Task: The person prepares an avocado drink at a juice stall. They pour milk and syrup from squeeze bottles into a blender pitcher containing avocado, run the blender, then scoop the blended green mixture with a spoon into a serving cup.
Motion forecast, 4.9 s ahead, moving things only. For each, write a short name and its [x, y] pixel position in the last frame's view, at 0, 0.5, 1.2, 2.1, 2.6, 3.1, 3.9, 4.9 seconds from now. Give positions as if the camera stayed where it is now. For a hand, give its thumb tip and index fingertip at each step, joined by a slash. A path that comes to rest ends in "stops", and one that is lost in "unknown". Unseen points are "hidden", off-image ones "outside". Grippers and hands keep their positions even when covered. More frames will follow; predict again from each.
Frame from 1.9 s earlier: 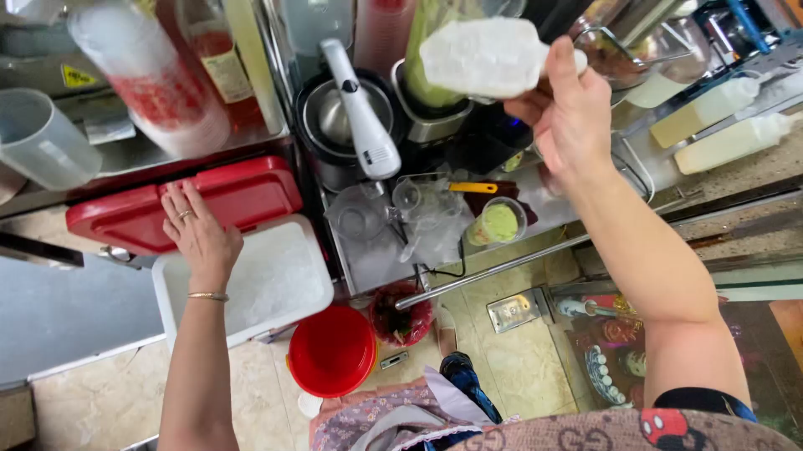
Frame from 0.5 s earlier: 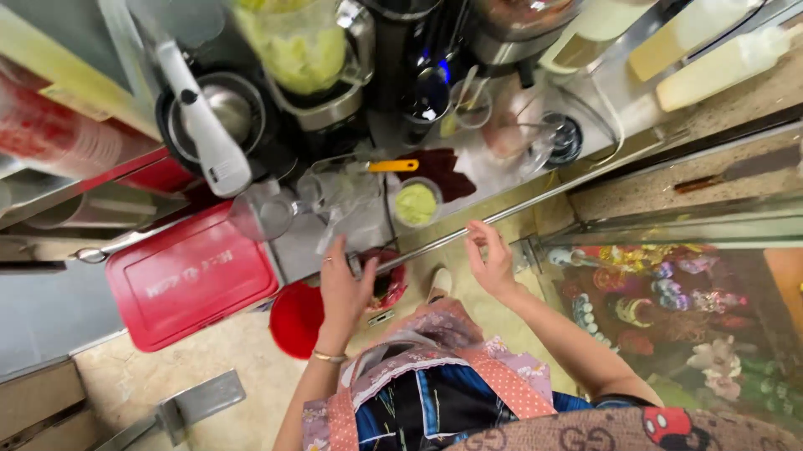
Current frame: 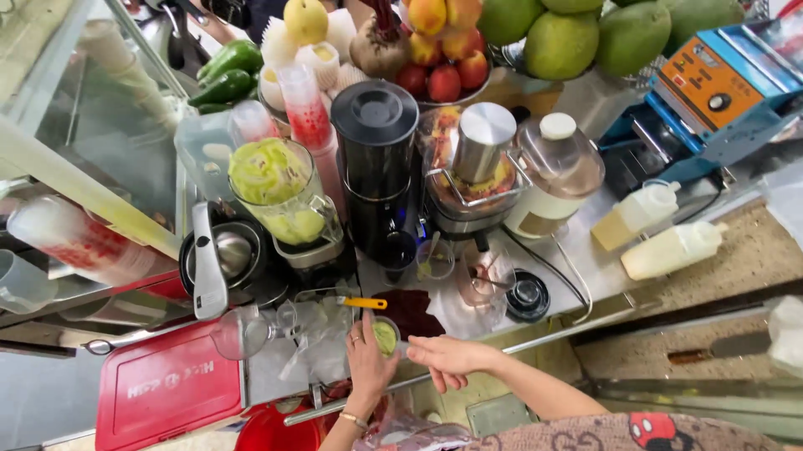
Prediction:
plastic cup of green avocado smoothie: [383, 337] [485, 212] [619, 67] [656, 105] [627, 134] [617, 148] [610, 131] [610, 131]
squeeze bottle of creamy milk: [671, 251] [671, 251] [671, 251] [671, 251] [671, 251] [647, 240] [617, 294] [196, 313]
metal sliding tray of cup sealer: [646, 144] [646, 144] [609, 165] [609, 140] stops
left hand: [398, 352]/[364, 311] [459, 315]/[420, 175] [583, 119]/[578, 29] [631, 153]/[630, 91] [605, 175]/[606, 121] [597, 186]/[599, 138] [616, 311]/[616, 276] [246, 324]/[175, 298]
right hand: [413, 346]/[413, 330] [658, 259]/[516, 262] [592, 171]/[590, 183] [567, 216]/[564, 211] [643, 153]/[647, 142] [653, 214]/[664, 204] [644, 282]/[645, 273] [370, 288]/[360, 281]

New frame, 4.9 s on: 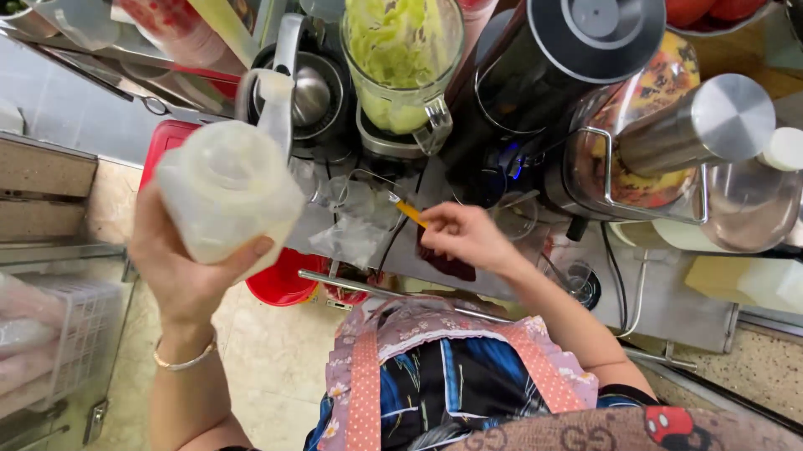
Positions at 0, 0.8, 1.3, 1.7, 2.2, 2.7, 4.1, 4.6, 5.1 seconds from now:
squeeze bottle of creamy milk: [230, 198] [197, 168] [213, 152] [225, 139] [240, 122] [270, 67] outside outside outside
metal spoon: hidden hidden hidden hidden [538, 225] [553, 234] [452, 54] [457, 61] [457, 63]
left hand: [277, 247]/[208, 177] [248, 178]/[163, 140] unknown
right hand: [428, 237]/[421, 221] [501, 196]/[505, 177] [544, 237]/[562, 215] [539, 231]/[543, 212] [543, 248]/[545, 229] [566, 232]/[566, 228] [502, 86]/[496, 73] [498, 89]/[493, 76] [505, 93]/[499, 80]

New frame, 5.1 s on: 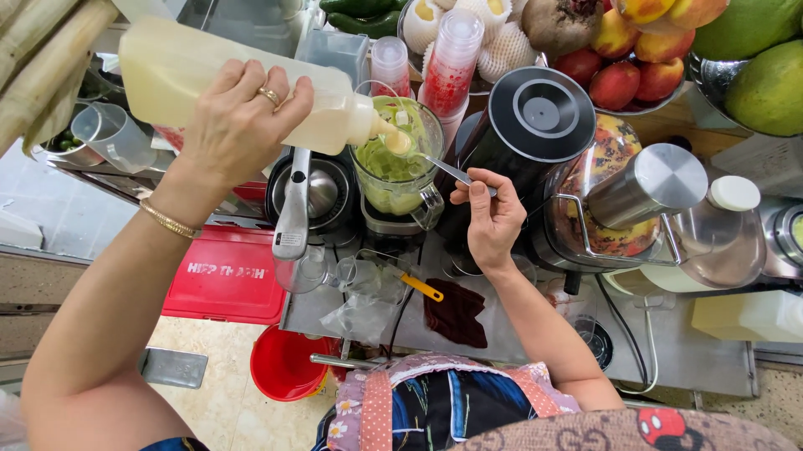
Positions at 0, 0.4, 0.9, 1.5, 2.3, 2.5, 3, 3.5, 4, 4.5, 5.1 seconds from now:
squeeze bottle of creamy milk: [245, 88] [276, 121] [311, 123] [333, 236] [474, 306] [480, 309] [592, 331] [745, 393] [784, 385] stops
translucent squeeze bottle of syrup: [750, 316] [750, 316] [750, 316] [750, 316] [750, 316] [750, 316] [750, 316] [750, 316] [763, 338] [689, 360] [381, 298]
metal spoon: [437, 164] [439, 163] [439, 165] [452, 147] [529, 282] hidden hidden hidden hidden hidden [482, 340]
left hand: [280, 108]/[300, 82] [308, 146]/[280, 89] [329, 172]/[277, 100] [347, 271]/[306, 204] [464, 337]/[447, 289] [469, 337]/[450, 290] [562, 363]/[556, 305] [670, 362]/[674, 300] [715, 355]/[711, 312] [614, 401]/[633, 329] [377, 337]/[338, 285]
right hand: [477, 184]/[471, 174] [473, 182]/[472, 166] [469, 175]/[467, 168] [523, 157]/[506, 151] [531, 282]/[533, 279] [530, 286]/[538, 276] [591, 354]/[639, 322] [698, 378]/[769, 416] [724, 396]/[733, 403] [760, 374]/[776, 373] [477, 365]/[490, 365]

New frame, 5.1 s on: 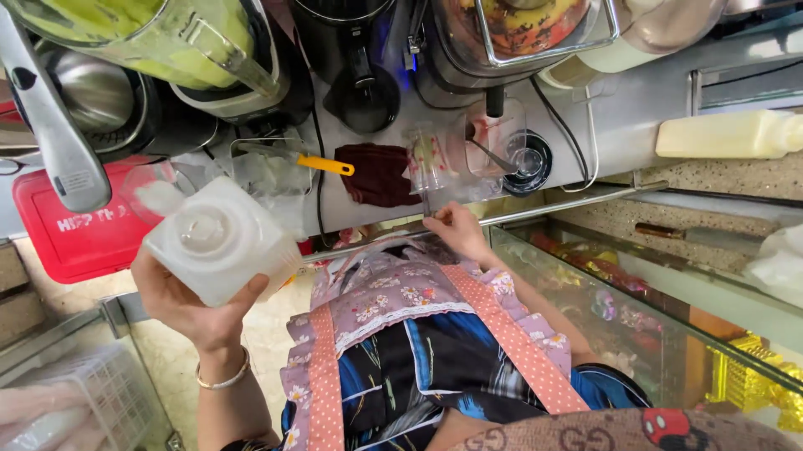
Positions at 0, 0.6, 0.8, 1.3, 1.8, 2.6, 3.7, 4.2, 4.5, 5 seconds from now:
translucent squeeze bottle of syrup: [223, 244] [270, 221] [264, 219] [254, 221] [247, 227] [236, 226] outside outside outside [5, 225]
metal spoon: [425, 194] [439, 179] [438, 175] [435, 167] [446, 123] [429, 119] outside outside outside outside
clear plastic cup with red print: [428, 159] [443, 156] [438, 154] [417, 166] [434, 125] [404, 155] stops
left hand: [263, 275]/[184, 231] [295, 252]/[222, 207] [292, 249]/[217, 202] [291, 250]/[216, 208] [286, 249]/[211, 209] [278, 247]/[201, 206] outside outside outside [118, 229]/outside
right hand: [426, 221]/[441, 215] [431, 187]/[454, 181] [434, 184]/[449, 184] [453, 167]/[451, 162] [449, 111]/[448, 113] [425, 112]/[427, 112] outside outside outside outside

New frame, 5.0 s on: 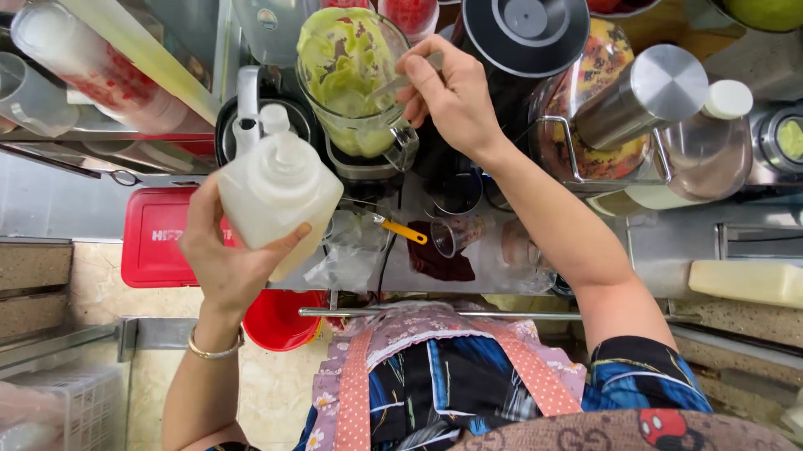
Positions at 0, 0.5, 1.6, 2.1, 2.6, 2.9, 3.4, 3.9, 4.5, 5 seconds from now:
translucent squeeze bottle of syrup: [281, 198] [345, 242] [386, 247] [462, 251] [644, 271] [728, 224] [714, 230] stops
metal spoon: [395, 84] [510, 228] [515, 211] hidden hidden hidden hidden hidden hidden hidden
clear plastic cup with red print: [457, 234] [457, 234] [506, 209] [483, 206] stops
round black blender lid: [585, 263] [585, 263] [585, 263] [585, 263] [585, 263] [585, 263] [585, 263] [559, 256] [603, 285] [286, 3]
left hand: [304, 223]/[238, 170] [359, 268]/[318, 226] [393, 273]/[361, 227] [453, 275]/[447, 224] [633, 303]/[638, 233] [726, 250]/[721, 197] [693, 256]/[718, 206] [488, 311]/[490, 305] [504, 280]/[519, 287] [272, 56]/[260, 19]
right hand: [407, 63]/[398, 72] [568, 234]/[555, 234] [524, 207]/[540, 197] [528, 251]/[530, 227] [624, 293]/[634, 285] [595, 308]/[616, 313] [577, 288]/[580, 284] [524, 290]/[531, 281] [565, 331]/[565, 312] [396, 237]/[391, 220]

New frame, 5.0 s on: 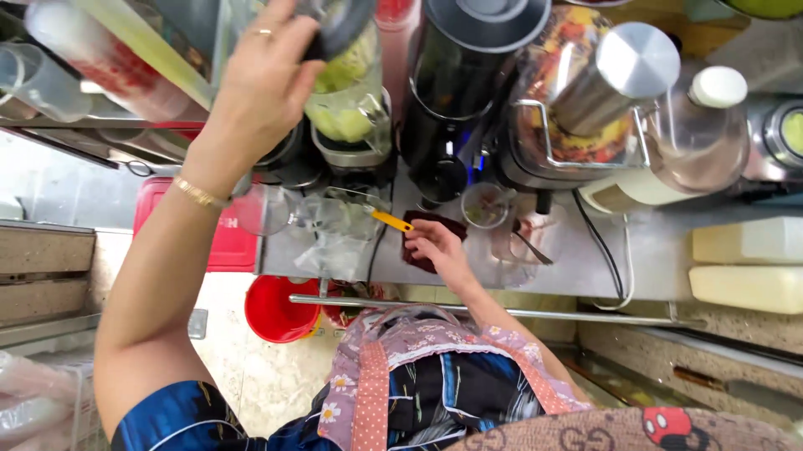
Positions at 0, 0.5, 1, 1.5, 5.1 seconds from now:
round black blender lid: [333, 23] [316, 22] [300, 21] [337, 34] hidden
right hand: [420, 242]/[415, 225] [394, 177]/[401, 168] [403, 155]/[398, 156] [416, 260]/[436, 239] outside

